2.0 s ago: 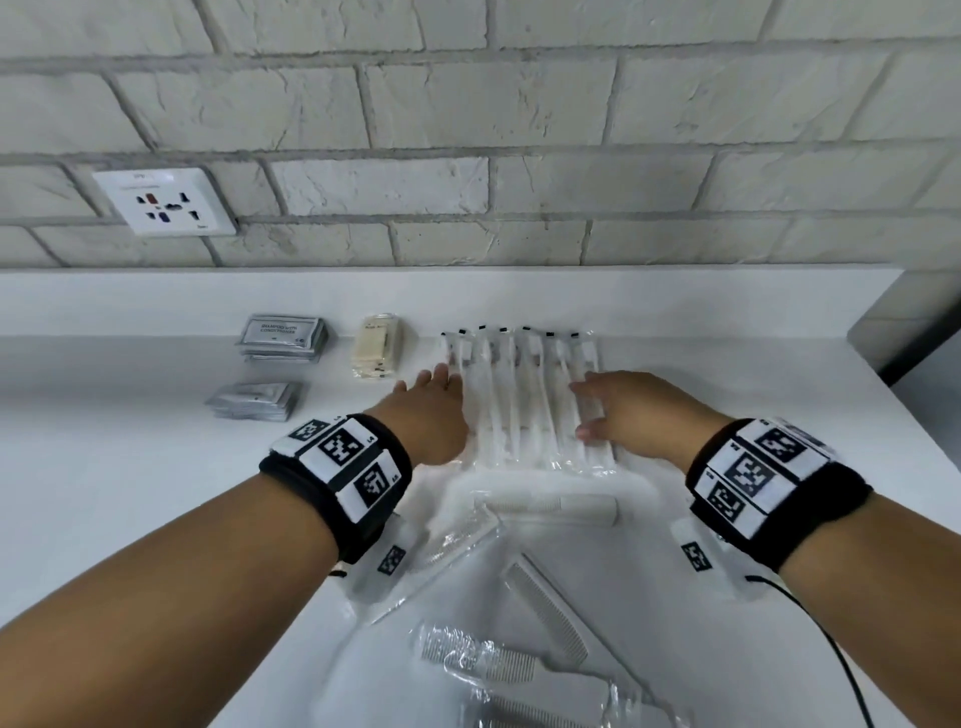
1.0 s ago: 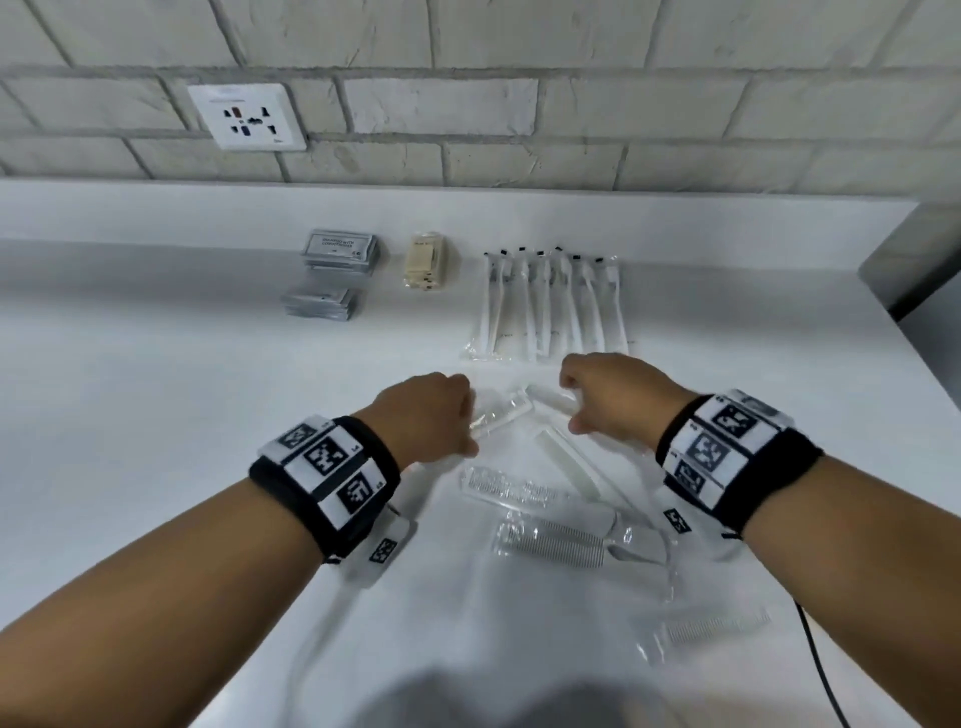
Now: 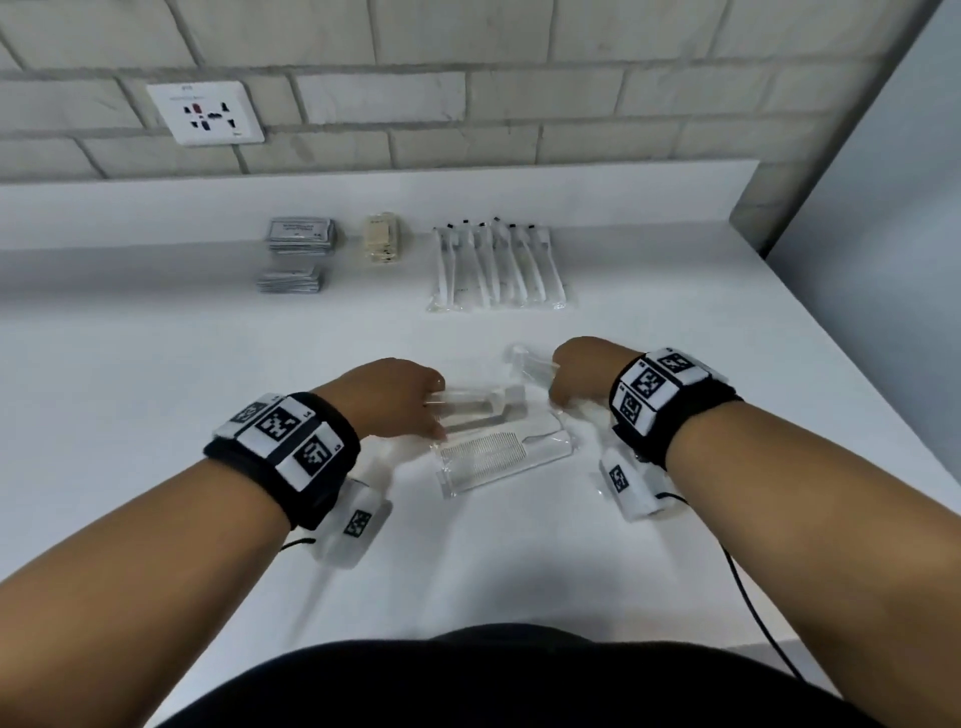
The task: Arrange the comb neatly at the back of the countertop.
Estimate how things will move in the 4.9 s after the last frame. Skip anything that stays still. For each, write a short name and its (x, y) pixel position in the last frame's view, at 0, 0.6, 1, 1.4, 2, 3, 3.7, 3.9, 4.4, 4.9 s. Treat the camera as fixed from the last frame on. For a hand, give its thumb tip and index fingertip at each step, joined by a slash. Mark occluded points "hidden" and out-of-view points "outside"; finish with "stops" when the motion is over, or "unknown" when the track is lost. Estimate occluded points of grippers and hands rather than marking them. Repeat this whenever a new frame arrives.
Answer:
wrapped white comb: (538, 366) (622, 459) (502, 465) (495, 466) (695, 301) (655, 296) (653, 293) (649, 290) (643, 284) (637, 278)
wrapped white tail comb: (466, 399) (514, 405) (482, 381) (423, 348) (608, 291) hidden hidden hidden hidden hidden
white tail comb: (544, 375) hidden hidden hidden (715, 315) hidden (744, 333) stops
wrapped white handled comb: (480, 416) (513, 424) (486, 385) (426, 356) (635, 300) (621, 277) (601, 273) (599, 271) (598, 266) (603, 264)
wrapped white handled comb: (505, 455) (505, 455) (493, 469) (490, 469) (723, 337) (742, 319) stops
wrapped white comb: (608, 480) (622, 477) (499, 471) (494, 471) (717, 301) (684, 302) (689, 294) stops
left hand: (445, 431)/(423, 413) (506, 451)/(490, 403) (472, 405)/(456, 402) (418, 377)/(406, 377) (637, 298)/(623, 299) (631, 294)/(608, 277) (604, 279)/(597, 258) (602, 280)/(600, 245) (600, 281)/(595, 240) (614, 277)/(595, 236)
right hand: (559, 394)/(567, 386) (653, 505)/(647, 468) (557, 465)/(533, 448) (520, 491)/(512, 456) (688, 320)/(688, 310) (666, 287)/(641, 266) (662, 262)/(646, 272) (662, 263)/(650, 270) (640, 206)/(657, 196) (640, 279)/(618, 247)

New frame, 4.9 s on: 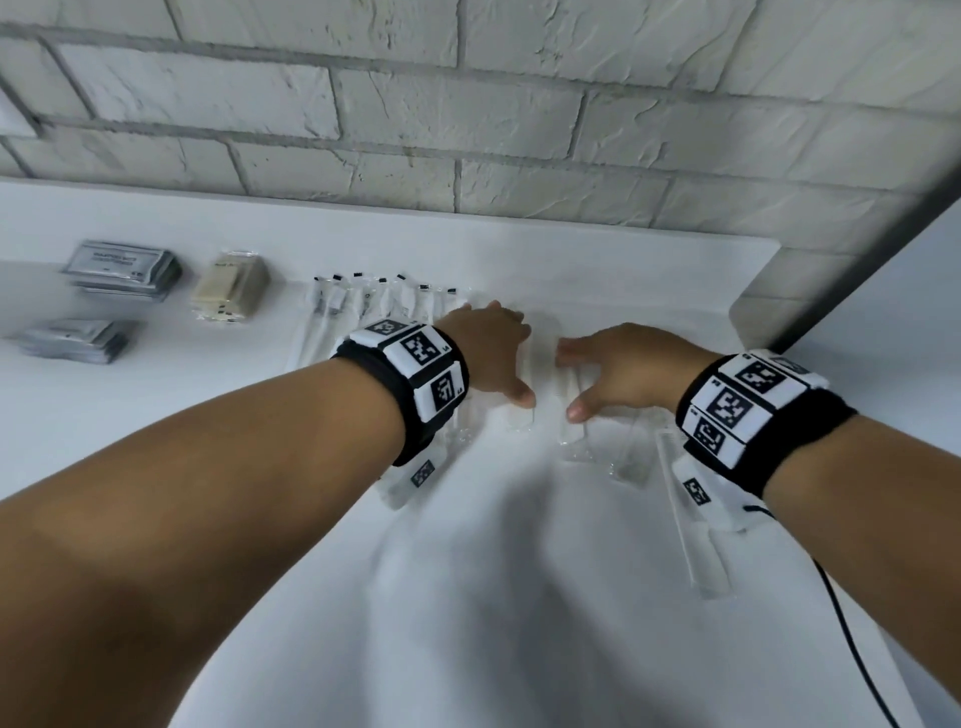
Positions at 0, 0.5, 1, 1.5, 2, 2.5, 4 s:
wrapped white comb: (572, 399) (563, 393) (554, 389) (558, 395) (558, 395) (558, 395) hidden
wrapped white handled comb: (522, 378) (523, 381) (520, 383) (519, 417) (519, 417) (519, 417) hidden
wrapped white comb: (634, 450) (634, 450) (634, 450) (627, 449) (631, 341) (596, 393) (596, 392)
left hand: (535, 399)/(527, 324) (527, 406)/(514, 337) (518, 415)/(510, 345) (566, 407)/(563, 350) (563, 406)/(560, 351) (561, 408)/(559, 356) (589, 395)/(581, 363)
right hand: (570, 409)/(555, 347) (560, 409)/(549, 341) (555, 409)/(548, 344) (649, 430)/(627, 421) (614, 331)/(619, 299) (597, 406)/(585, 355) (731, 443)/(748, 448)

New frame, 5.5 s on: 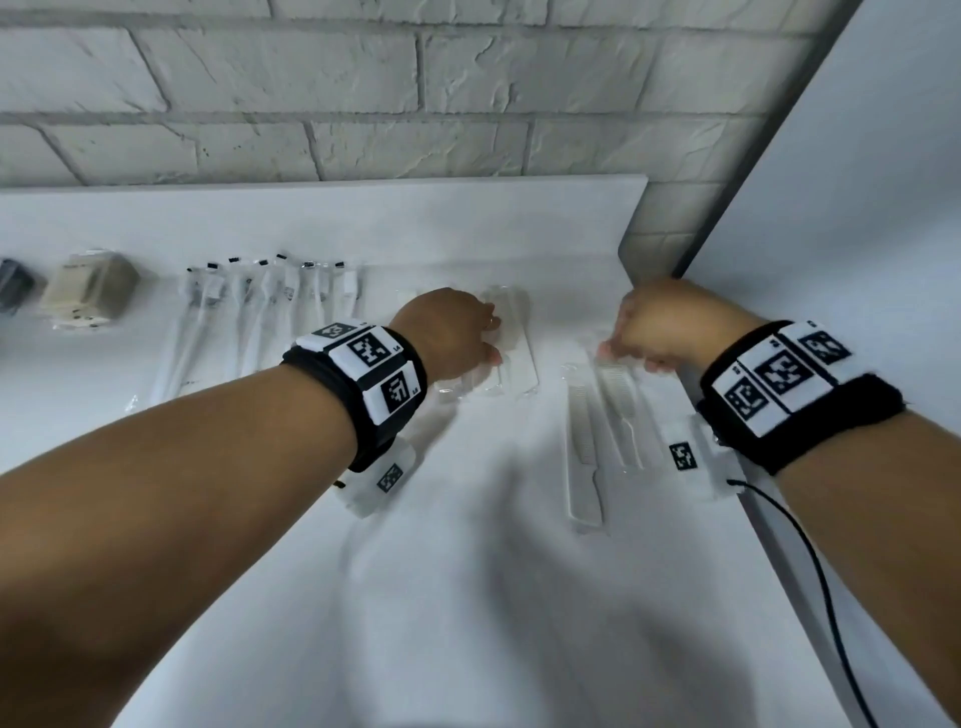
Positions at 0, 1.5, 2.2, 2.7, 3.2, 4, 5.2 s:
white tail comb: (619, 408) (634, 427) (627, 407) (612, 374) (598, 344) hidden hidden
left hand: (505, 343)/(497, 306) (510, 365)/(505, 353) (501, 364)/(493, 364) (511, 368)/(516, 343) (568, 333)/(554, 301) (566, 348)/(552, 318) (576, 341)/(567, 319)
right hand: (592, 354)/(624, 351) (565, 410)/(608, 387) (577, 329)/(574, 297) (647, 400)/(636, 408) (619, 345)/(601, 310) (578, 354)/(604, 337) (650, 328)/(641, 296)

